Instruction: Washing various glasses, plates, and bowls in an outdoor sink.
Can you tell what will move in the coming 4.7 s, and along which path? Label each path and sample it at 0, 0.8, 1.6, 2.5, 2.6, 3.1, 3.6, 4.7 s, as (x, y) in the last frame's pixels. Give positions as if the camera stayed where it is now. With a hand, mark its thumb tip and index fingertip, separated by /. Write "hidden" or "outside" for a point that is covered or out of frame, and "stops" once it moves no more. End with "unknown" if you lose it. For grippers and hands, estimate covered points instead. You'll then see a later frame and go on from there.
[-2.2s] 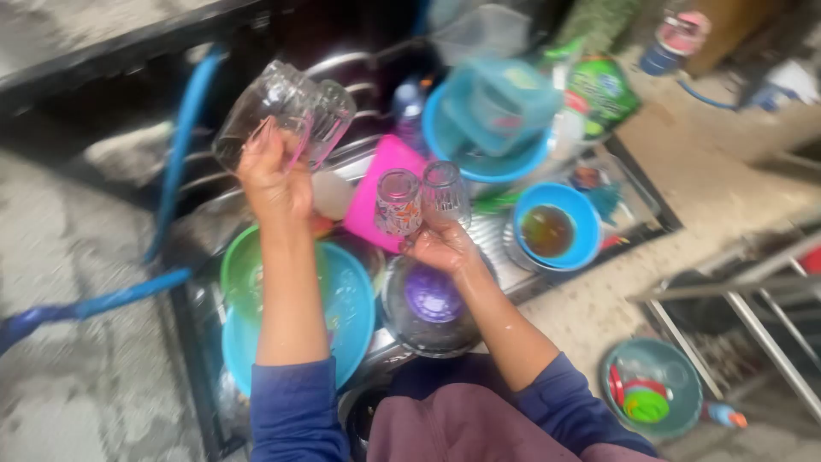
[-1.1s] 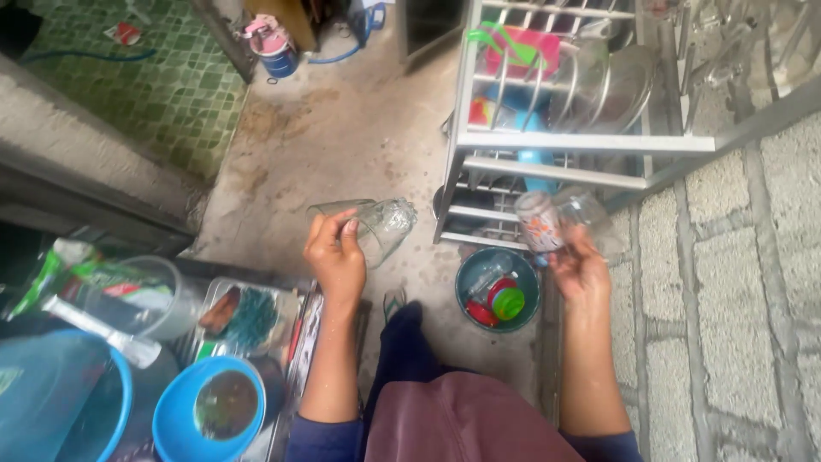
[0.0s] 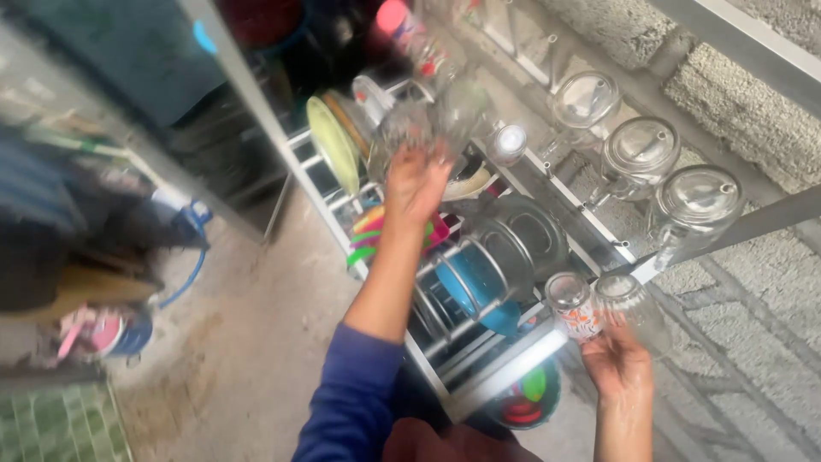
tall greenish clear glass: (459, 113) (504, 17) (522, 17) stops
clear faceted glass: (403, 139) (474, 59) (511, 203) (630, 247) (628, 250) (640, 239) stops
small glass with orange print: (573, 305) (521, 300) (563, 312) (605, 373) (602, 361) (548, 248) (613, 212) (610, 213)
clear ribbed glass: (630, 312) (575, 333) (616, 345) (659, 421) (653, 405) (586, 310) (597, 337) (547, 182)
left hand: (417, 155)/(412, 135) (488, 76)/(485, 72) (476, 238)/(506, 194) (631, 274)/(610, 229) (622, 272)/(610, 230) (553, 286)/(561, 237) (604, 239)/(609, 189) (565, 199)/(532, 158)
right hand: (609, 323)/(615, 296) (553, 329)/(565, 319) (592, 339)/(604, 332) (631, 411)/(649, 399) (621, 399)/(643, 389) (570, 309)/(580, 298) (583, 341)/(594, 328) (572, 342)/(579, 333)

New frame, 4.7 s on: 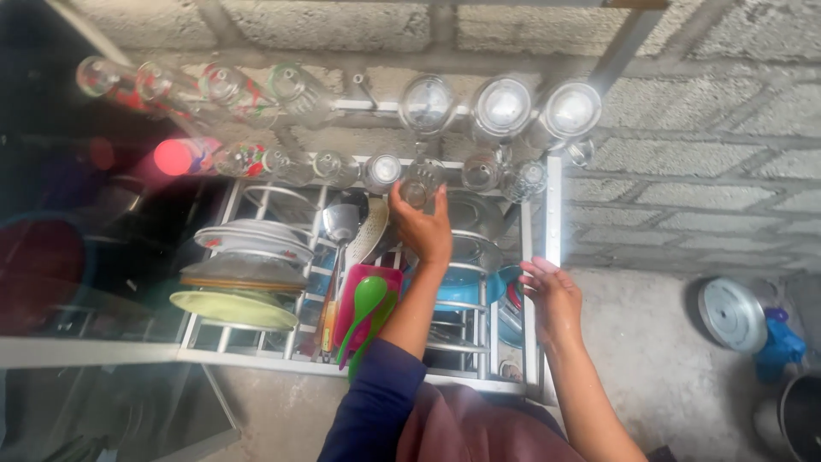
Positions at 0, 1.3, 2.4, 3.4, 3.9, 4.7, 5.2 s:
left hand: (443, 186)/(394, 179) outside outside outside outside outside outside
right hand: (539, 271)/(536, 259) outside outside outside outside outside outside

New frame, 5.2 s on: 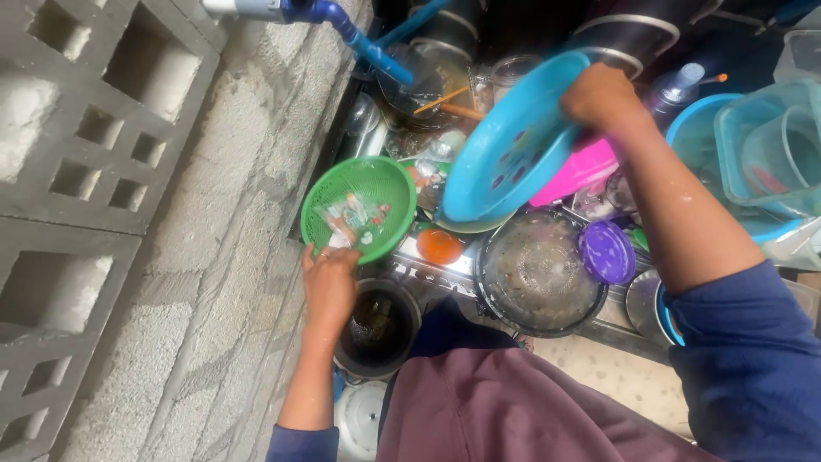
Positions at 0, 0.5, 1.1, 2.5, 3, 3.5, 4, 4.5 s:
blue plastic plate with flower print: (516, 139) (509, 140) (496, 144) (442, 153) (398, 140) (488, 144) (465, 165) (397, 136)
left hand: (347, 275)/(359, 256) (387, 192)/(383, 159) (392, 57)/(351, 15) (357, 170)/(361, 163) (342, 131)/(314, 112) (407, 167)/(409, 163) (400, 116)/(395, 103) (369, 177)/(325, 153)
right hand: (574, 106)/(578, 111) (592, 157)/(593, 162) (560, 179)/(549, 184) (438, 136)/(457, 96) (448, 158)/(466, 125) (571, 118)/(582, 110) (532, 123)/(539, 113) (445, 138)/(452, 131)

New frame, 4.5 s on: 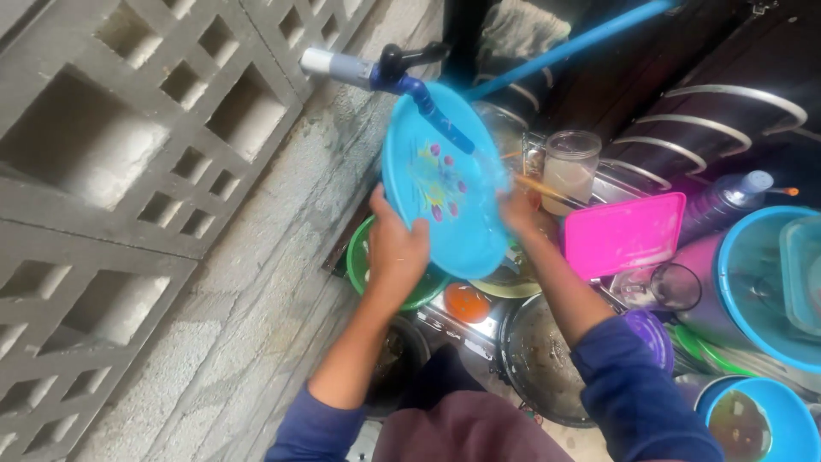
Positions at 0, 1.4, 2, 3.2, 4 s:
blue plastic plate with flower print: (446, 180) (555, 196) (477, 205) (470, 161) (508, 210)
left hand: (417, 220)/(380, 189) (486, 172)/(461, 155) (415, 150)/(402, 150) (446, 154)/(409, 141) (416, 190)/(424, 190)
right hand: (491, 187)/(499, 181) (643, 223)/(628, 212) (561, 222)/(541, 217) (502, 218)/(499, 221) (440, 153)/(442, 154)

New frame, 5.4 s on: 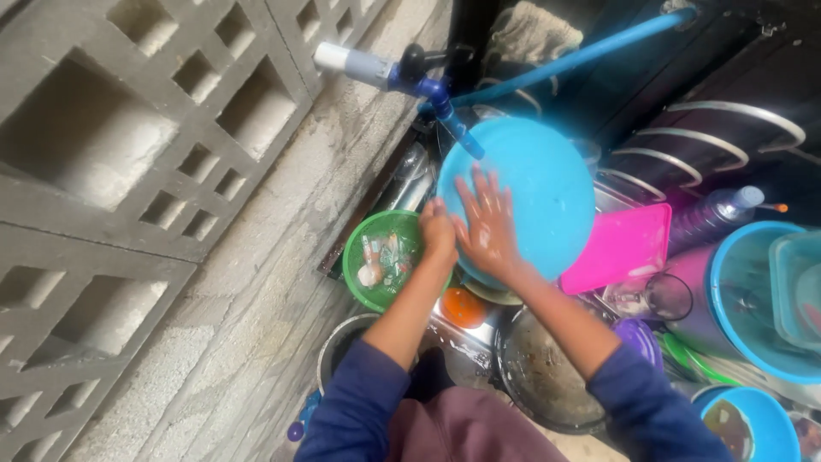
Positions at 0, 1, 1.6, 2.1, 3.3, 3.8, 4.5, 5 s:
blue plastic plate with flower print: (517, 203) (574, 215) (454, 192) (454, 205) (419, 182) (432, 185) (425, 232) (414, 263)
left hand: (440, 200)/(450, 201) (517, 145)/(497, 136) (382, 210)/(397, 211) (394, 225)/(406, 222) (400, 247)/(407, 232) (423, 232)/(423, 207) (377, 283)/(376, 257) (388, 362)/(380, 324)
right hand: (454, 220)/(461, 179) (687, 231)/(656, 219) (524, 198)/(510, 194) (515, 200)/(531, 181) (493, 207)/(481, 202) (519, 196)/(508, 187) (486, 166)/(480, 170) (478, 150)/(450, 179)

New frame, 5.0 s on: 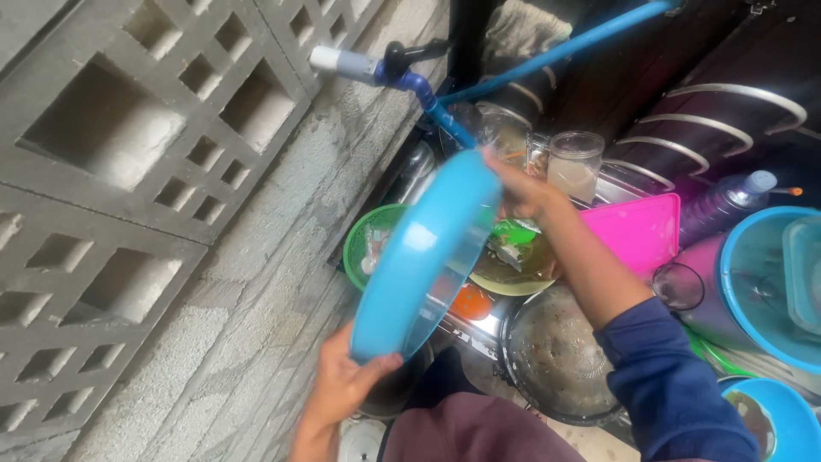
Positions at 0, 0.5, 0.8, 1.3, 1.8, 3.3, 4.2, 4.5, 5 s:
blue plastic plate with flower print: (423, 257) (536, 196) (551, 197) (473, 185) (513, 196) (462, 195) (501, 242) (520, 245) (708, 256)
left hand: (395, 353)/(387, 317) (428, 216)/(427, 187) (460, 199)/(449, 195) (392, 205)/(403, 205) (420, 210)/(435, 210) (459, 148)/(396, 123) (421, 180)/(436, 198) (456, 196)/(468, 208) (641, 278)/(705, 304)
right hand: (487, 143)/(462, 175) (617, 181)/(614, 162) (626, 197)/(666, 168) (444, 265)/(438, 226) (449, 256)/(444, 222) (493, 198)/(500, 203) (583, 211)/(595, 213) (604, 246)/(615, 247) outside/(782, 223)

